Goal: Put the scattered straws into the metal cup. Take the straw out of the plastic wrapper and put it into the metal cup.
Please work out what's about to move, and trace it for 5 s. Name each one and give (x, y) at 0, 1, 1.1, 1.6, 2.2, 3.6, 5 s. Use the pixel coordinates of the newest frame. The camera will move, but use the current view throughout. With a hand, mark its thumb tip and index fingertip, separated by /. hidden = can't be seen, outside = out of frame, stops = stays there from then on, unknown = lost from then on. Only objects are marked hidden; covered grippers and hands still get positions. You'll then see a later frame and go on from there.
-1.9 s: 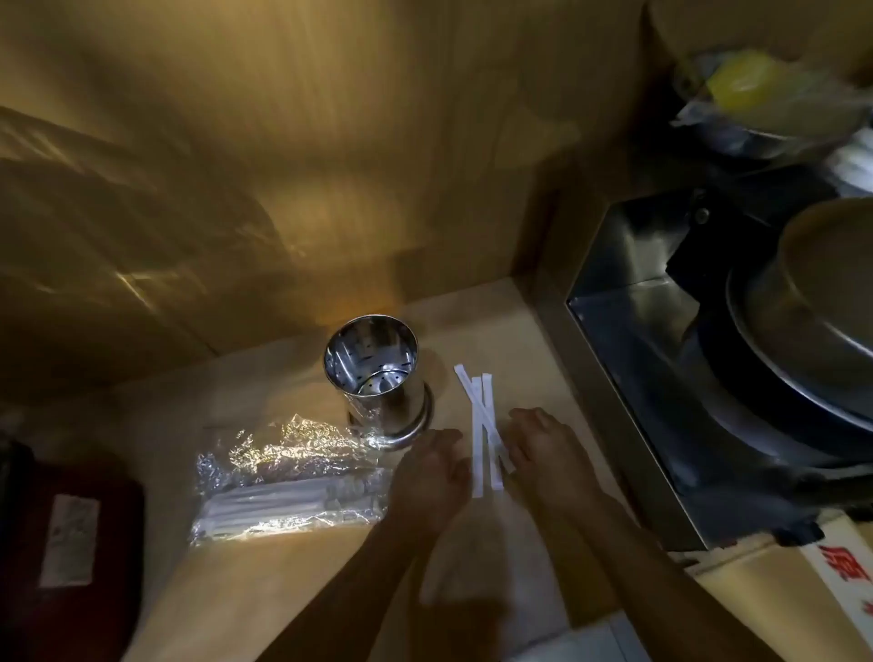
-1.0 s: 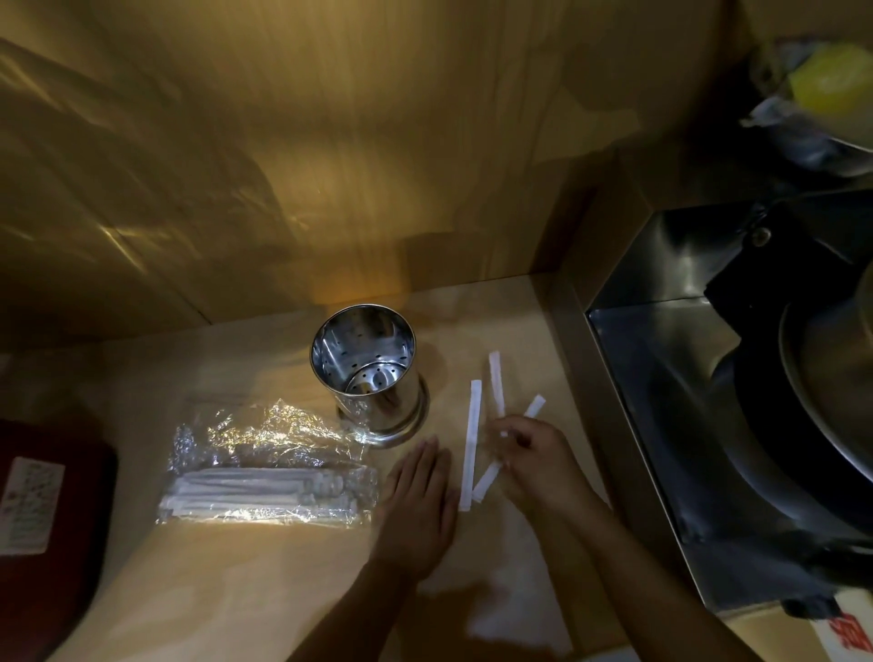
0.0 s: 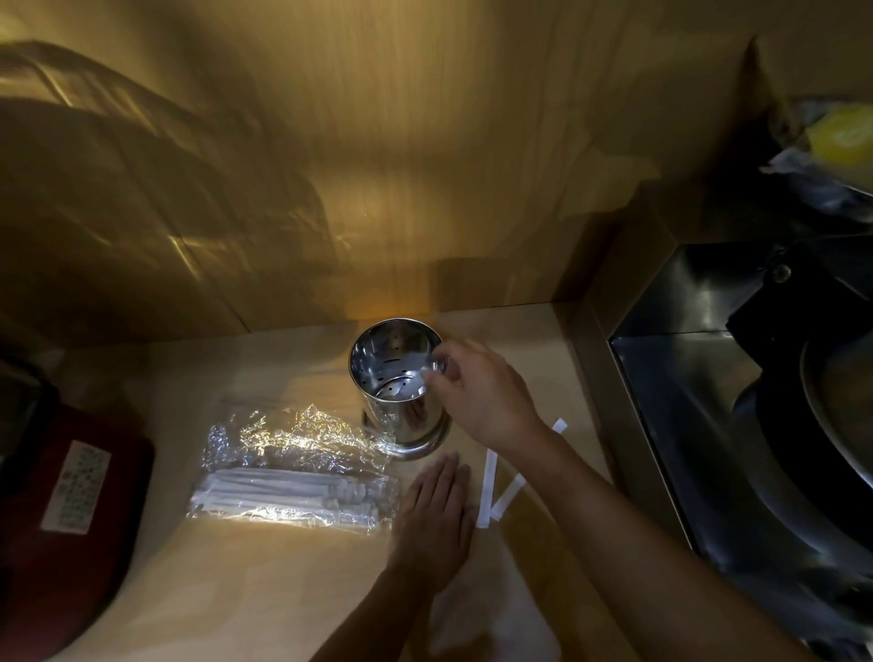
white paper-wrapped straw: (488, 480) (462, 453) (453, 433) (424, 256) (391, 362) hidden hidden
white paper-wrapped straw: (522, 478) (514, 519) (516, 480) (581, 283) (411, 393) hidden hidden
clear plastic wrapper: (296, 470) (296, 470) (296, 470) (296, 470) (296, 470) (268, 462) (275, 494)
bundle of white paper-wrapped straws: (293, 498) (293, 498) (293, 498) (293, 498) (293, 498) (286, 503) (306, 555)
left hand: (470, 511)/(460, 484) (485, 517)/(491, 501) (502, 482)/(490, 476) (447, 239)/(444, 256) (404, 388)/(397, 391) (266, 503)/(279, 476) (289, 586)/(284, 534)
right hand: (425, 364)/(430, 364) (522, 511)/(503, 491) (520, 483)/(505, 464) (562, 274)/(561, 304) (433, 367)/(435, 377) (339, 533)/(323, 503) (328, 587)/(326, 527)

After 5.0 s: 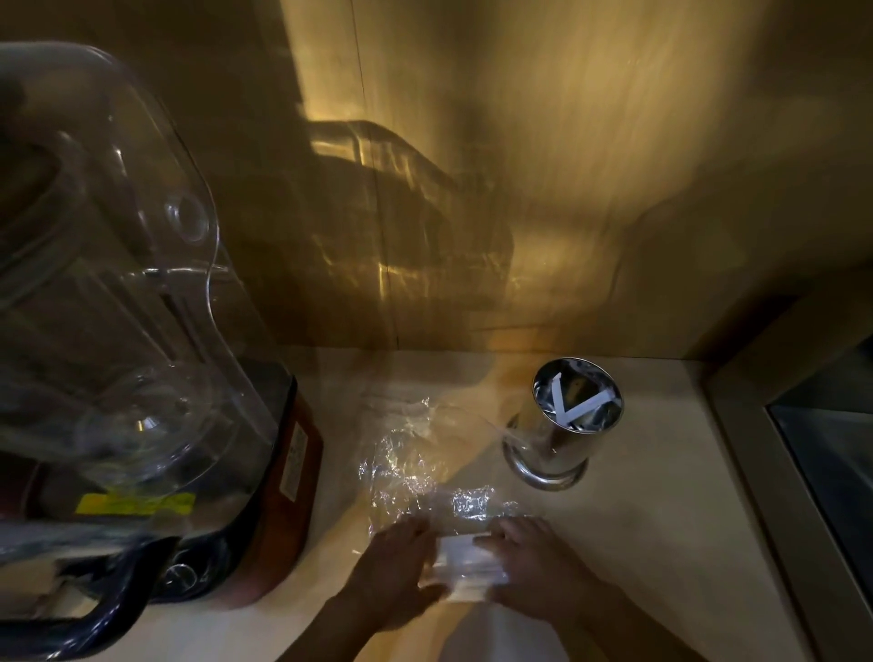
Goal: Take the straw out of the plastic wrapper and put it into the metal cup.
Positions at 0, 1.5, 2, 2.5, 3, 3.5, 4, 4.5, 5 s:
clear plastic wrapper: (443, 498) (440, 499) (407, 515) (431, 431) (462, 375) (424, 371) (451, 444) (465, 448) (473, 453)
bundle of white paper-wrapped straws: (461, 561) (458, 587) (416, 627) (468, 591) (561, 563) (559, 536) (578, 516) (568, 496) (507, 500)
left hand: (450, 586)/(439, 538) (444, 601)/(439, 546) (474, 415)/(488, 332) (478, 299)/(461, 309) (572, 385)/(579, 375) (530, 343)/(518, 337) (437, 383)/(439, 378) (479, 419)/(480, 361) (498, 419)/(496, 406)
right hand: (486, 595)/(474, 539) (507, 423)/(494, 412) (458, 408)/(458, 413) (510, 459)/(503, 465) (561, 411)/(552, 419) (611, 444)/(604, 443) (599, 437)/(597, 437) (586, 418)/(593, 429) (571, 435)/(572, 442)

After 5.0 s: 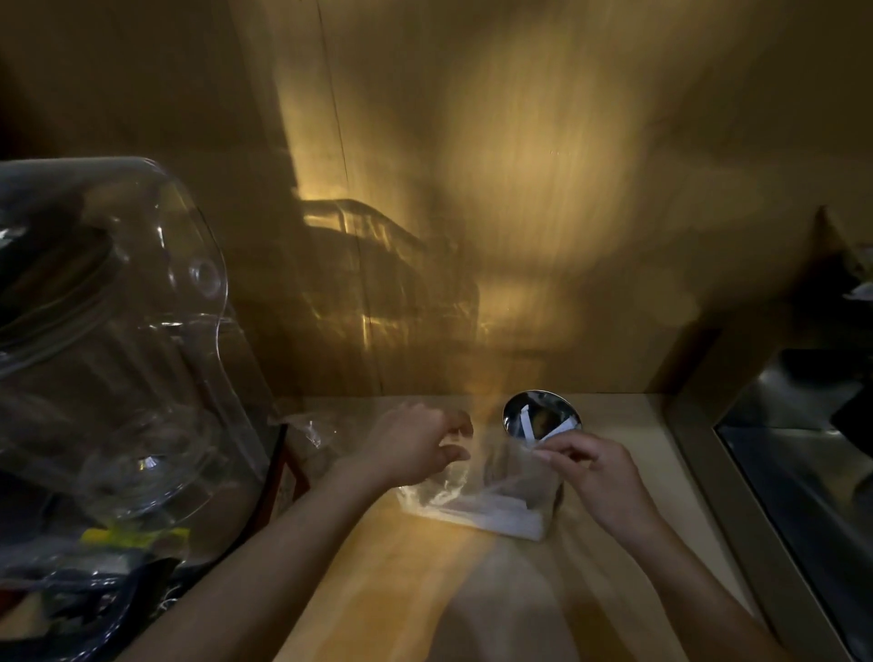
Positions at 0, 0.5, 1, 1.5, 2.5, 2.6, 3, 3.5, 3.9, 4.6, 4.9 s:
clear plastic wrapper: (447, 475) (445, 471) (448, 463) (532, 376) (762, 330) (775, 327) (738, 322) (646, 326) (596, 334) (577, 307) (553, 307)
bundle of white paper-wrapped straws: (477, 512) (474, 519) (480, 511) (519, 455) (804, 453) (823, 452) (800, 448) (655, 408) (595, 414) (604, 383) (572, 397)
left hand: (469, 444)/(468, 434) (446, 433)/(448, 435) (488, 417)/(485, 422) (552, 308)/(547, 319) (730, 238)/(729, 252) (742, 233)/(745, 246) (686, 242)/(690, 254) (542, 265)/(546, 272) (510, 287)/(516, 295) (468, 276)/(472, 282) (451, 286)/(450, 293)
right hand: (533, 454)/(532, 457) (562, 451)/(559, 452) (565, 475)/(565, 457) (602, 480)/(602, 465) outside outside outside (821, 373)/(814, 362) (747, 394)/(765, 353) (711, 338)/(714, 332) (700, 306)/(694, 298)

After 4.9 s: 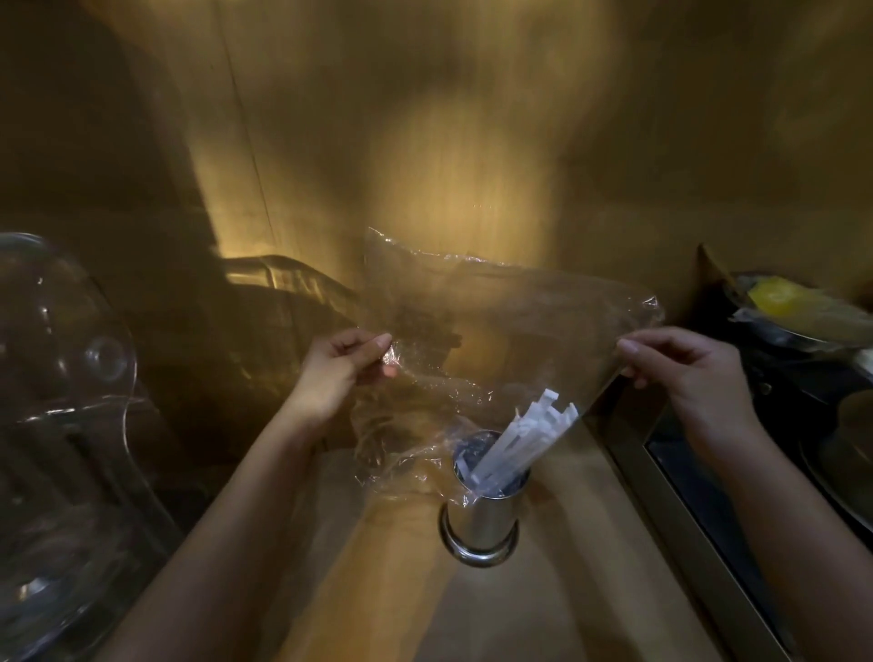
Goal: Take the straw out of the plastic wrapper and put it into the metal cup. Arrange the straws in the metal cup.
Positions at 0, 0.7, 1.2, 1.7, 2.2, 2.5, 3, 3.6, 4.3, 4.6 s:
clear plastic wrapper: (491, 355) (483, 356) (427, 334) (476, 344) (481, 339) (486, 338) (488, 302) (439, 246) (323, 398) (292, 431)
bundle of white paper-wrapped straws: (518, 444) (514, 445) (490, 448) (492, 456) (492, 456) (492, 456) (492, 456) (492, 456) (484, 462) (490, 464)
left hand: (390, 340)/(390, 348) (380, 384)/(382, 378) (328, 369)/(330, 366) (360, 370)/(359, 367) (363, 356)/(366, 356) (390, 369)/(391, 365) (370, 338)/(372, 338) (291, 263)/(293, 265) (213, 307)/(211, 298) (229, 333)/(233, 326)
right hand: (619, 346)/(614, 338) (577, 387)/(574, 389) (547, 339)/(543, 341) (563, 361)/(564, 359) (566, 357)/(567, 356) (565, 365)/(563, 368) (583, 342)/(580, 343) (573, 378)/(572, 382) (516, 446)/(504, 455) (518, 422)/(510, 393)

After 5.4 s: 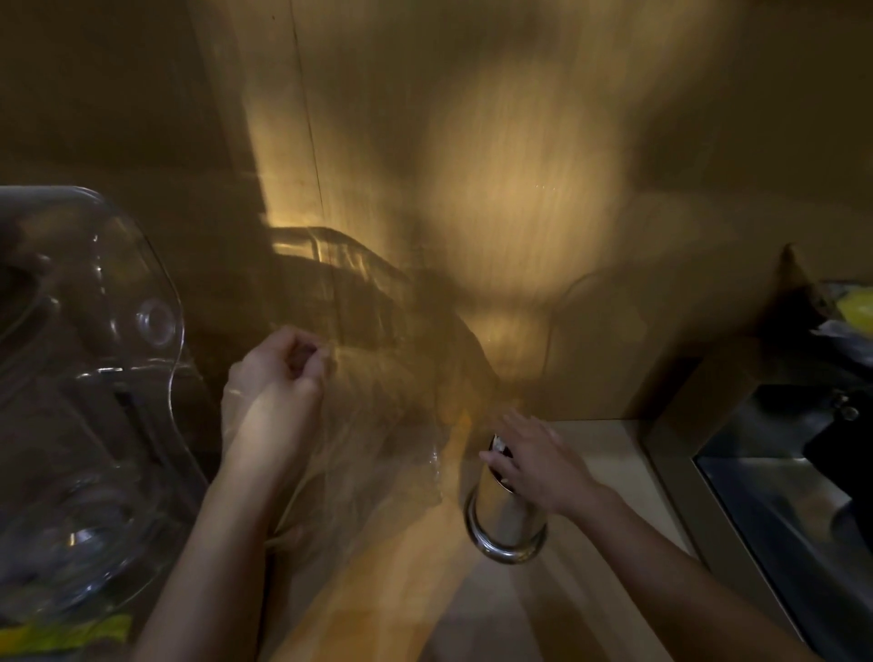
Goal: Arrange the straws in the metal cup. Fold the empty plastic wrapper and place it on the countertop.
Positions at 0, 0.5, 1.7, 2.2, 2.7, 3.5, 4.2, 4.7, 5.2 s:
clear plastic wrapper: (362, 444) (393, 408) (414, 460) (457, 437) (468, 418) (473, 451) (507, 539) (467, 535) (411, 550)
left hand: (325, 345)/(329, 343) (347, 296)/(351, 286) (387, 351)/(389, 353) (388, 407)/(379, 382) (413, 433)/(397, 382) (405, 430)/(410, 444) (379, 469)/(386, 442) (464, 517)/(458, 512) (401, 528)/(379, 503)
right hand: (482, 446)/(482, 408) (503, 360)/(517, 316) (519, 429)/(515, 400) (531, 409)/(532, 409) (546, 415)/(541, 407) (543, 446)/(540, 444) (533, 488)/(524, 448) (498, 472)/(502, 400) (439, 546)/(451, 478)

